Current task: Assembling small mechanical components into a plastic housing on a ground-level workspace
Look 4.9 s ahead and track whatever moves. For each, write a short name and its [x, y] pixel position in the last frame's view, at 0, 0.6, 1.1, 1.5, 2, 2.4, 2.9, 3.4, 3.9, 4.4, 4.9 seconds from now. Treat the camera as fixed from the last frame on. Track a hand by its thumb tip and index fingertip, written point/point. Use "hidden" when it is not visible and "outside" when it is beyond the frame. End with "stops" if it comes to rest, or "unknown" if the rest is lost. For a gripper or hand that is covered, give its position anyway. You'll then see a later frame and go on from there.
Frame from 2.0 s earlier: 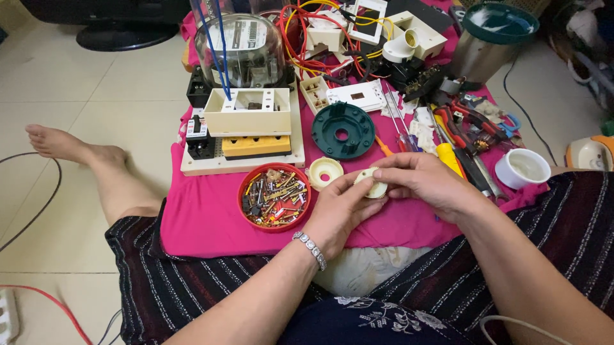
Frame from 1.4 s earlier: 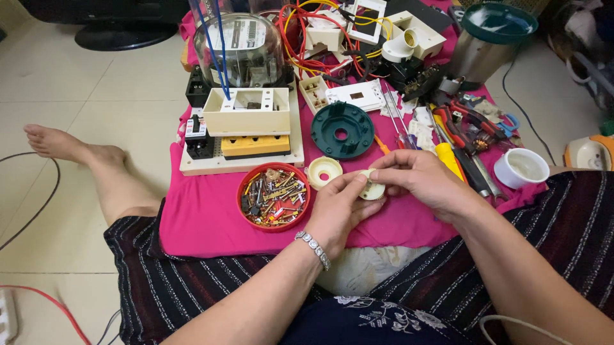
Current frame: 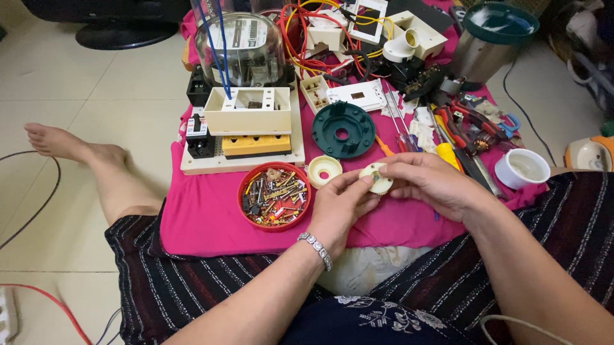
cream plastic disc with holes: [376, 178] [376, 176] [374, 175] [372, 175] [369, 174] [365, 165] [317, 148] [302, 130] [292, 128] [288, 124] [326, 158]
cream plastic ring cap: [324, 172] [324, 172] [324, 172] [324, 172] [324, 172] [324, 172] [330, 174] [336, 176] [346, 126] stops
red round dish of screws: [274, 196] [274, 196] [274, 196] [274, 196] [274, 196] [274, 196] [274, 196] [274, 196] [274, 196] [298, 193] [381, 181]
left hand: [370, 178]/[366, 174] [365, 171]/[367, 172] [371, 179]/[364, 169] [371, 179]/[364, 170] [362, 176]/[360, 169] [357, 165]/[359, 161] [311, 152]/[307, 148] [303, 127]/[295, 127] [293, 129]/[285, 128] [287, 123]/[279, 122] [324, 157]/[316, 154]
right hand: [384, 170]/[377, 170] [383, 167]/[376, 167] [382, 167]/[374, 166] [381, 169]/[374, 168] [380, 168]/[371, 172] [380, 158]/[364, 155] [338, 189]/[336, 180] [344, 193]/[345, 183] [345, 129]/[352, 113] [323, 183]/[321, 182] [403, 164]/[401, 159]

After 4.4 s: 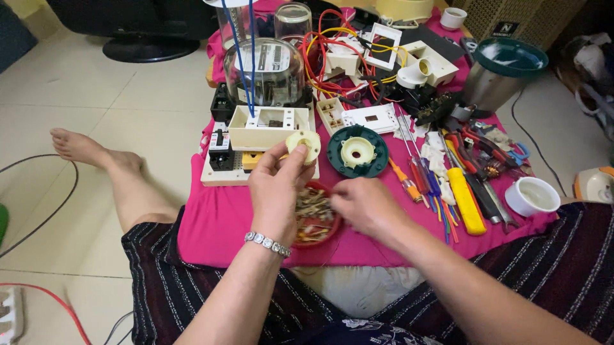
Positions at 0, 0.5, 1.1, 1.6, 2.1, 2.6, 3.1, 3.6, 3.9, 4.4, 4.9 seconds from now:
cream plastic disc with holes: [303, 147] [337, 180] [347, 180] stops
red round dish of screws: [309, 214] [391, 205] stops
left hand: [303, 146]/[294, 144] [336, 179]/[327, 175] [346, 181]/[336, 173] stops
right hand: [333, 205]/[331, 203] [413, 189]/[411, 184] [415, 215]/[407, 212] [416, 210]/[410, 206] [415, 207]/[405, 197] [403, 197]/[396, 187] [394, 192]/[385, 185] [389, 192]/[388, 186] [380, 196]/[381, 188] [394, 187]/[396, 181] [422, 188]/[412, 181]

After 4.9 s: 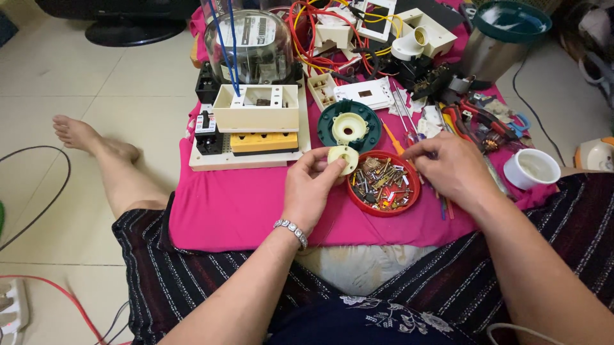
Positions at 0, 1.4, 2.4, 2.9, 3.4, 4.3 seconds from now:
right hand: [417, 163]/[407, 156] [428, 168]/[403, 170] [431, 169]/[409, 181] [431, 179]/[405, 191] [416, 177]/[395, 173] [413, 175]/[391, 168]

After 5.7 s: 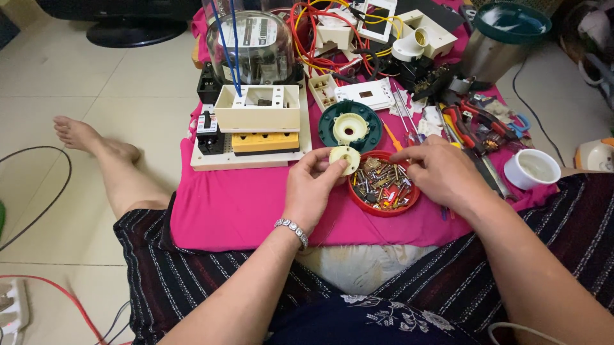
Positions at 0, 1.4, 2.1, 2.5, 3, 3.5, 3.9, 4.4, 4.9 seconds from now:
right hand: [415, 170]/[395, 164] [397, 179]/[373, 175] [409, 174]/[386, 170] [413, 176]/[390, 172] [415, 174]/[393, 172] [409, 176]/[395, 178] [405, 181]/[396, 184] [400, 179]/[395, 176] [386, 181]/[390, 180]

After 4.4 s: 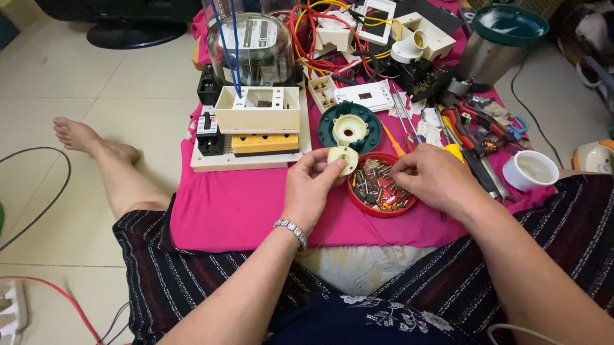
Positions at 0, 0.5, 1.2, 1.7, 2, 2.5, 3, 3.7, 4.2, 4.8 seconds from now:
right hand: [400, 180]/[394, 177] [385, 182]/[390, 182] [348, 154]/[356, 152] [348, 155]/[358, 155] [348, 154]/[358, 155] [353, 154]/[353, 149] [358, 153]/[354, 150] [347, 155]/[342, 146] stops

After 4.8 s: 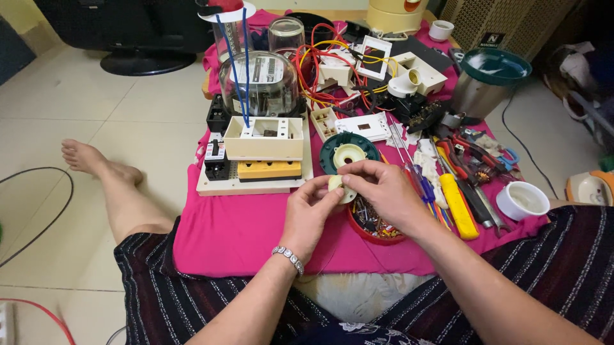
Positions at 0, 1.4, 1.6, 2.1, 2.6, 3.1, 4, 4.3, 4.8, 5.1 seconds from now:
cream plastic disc with holes: [342, 188] [346, 190] [350, 185] [357, 190] [354, 189] [350, 185] [354, 187] [357, 192] [361, 196] [358, 191]
left hand: [340, 192]/[333, 179] [345, 190]/[340, 183] [350, 185]/[342, 181] [360, 189]/[349, 187] [358, 188]/[346, 189] [352, 183]/[340, 186] [348, 176]/[344, 183] [348, 181]/[345, 187] [352, 188]/[349, 189] [349, 187]/[347, 187]
right hand: [347, 182]/[341, 173] [351, 181]/[346, 174] [348, 172]/[346, 166] [354, 175]/[351, 170] [352, 175]/[349, 173] [350, 174]/[347, 172] [358, 183]/[354, 180] [360, 187]/[356, 185] [367, 192]/[362, 189] [366, 190]/[360, 182]

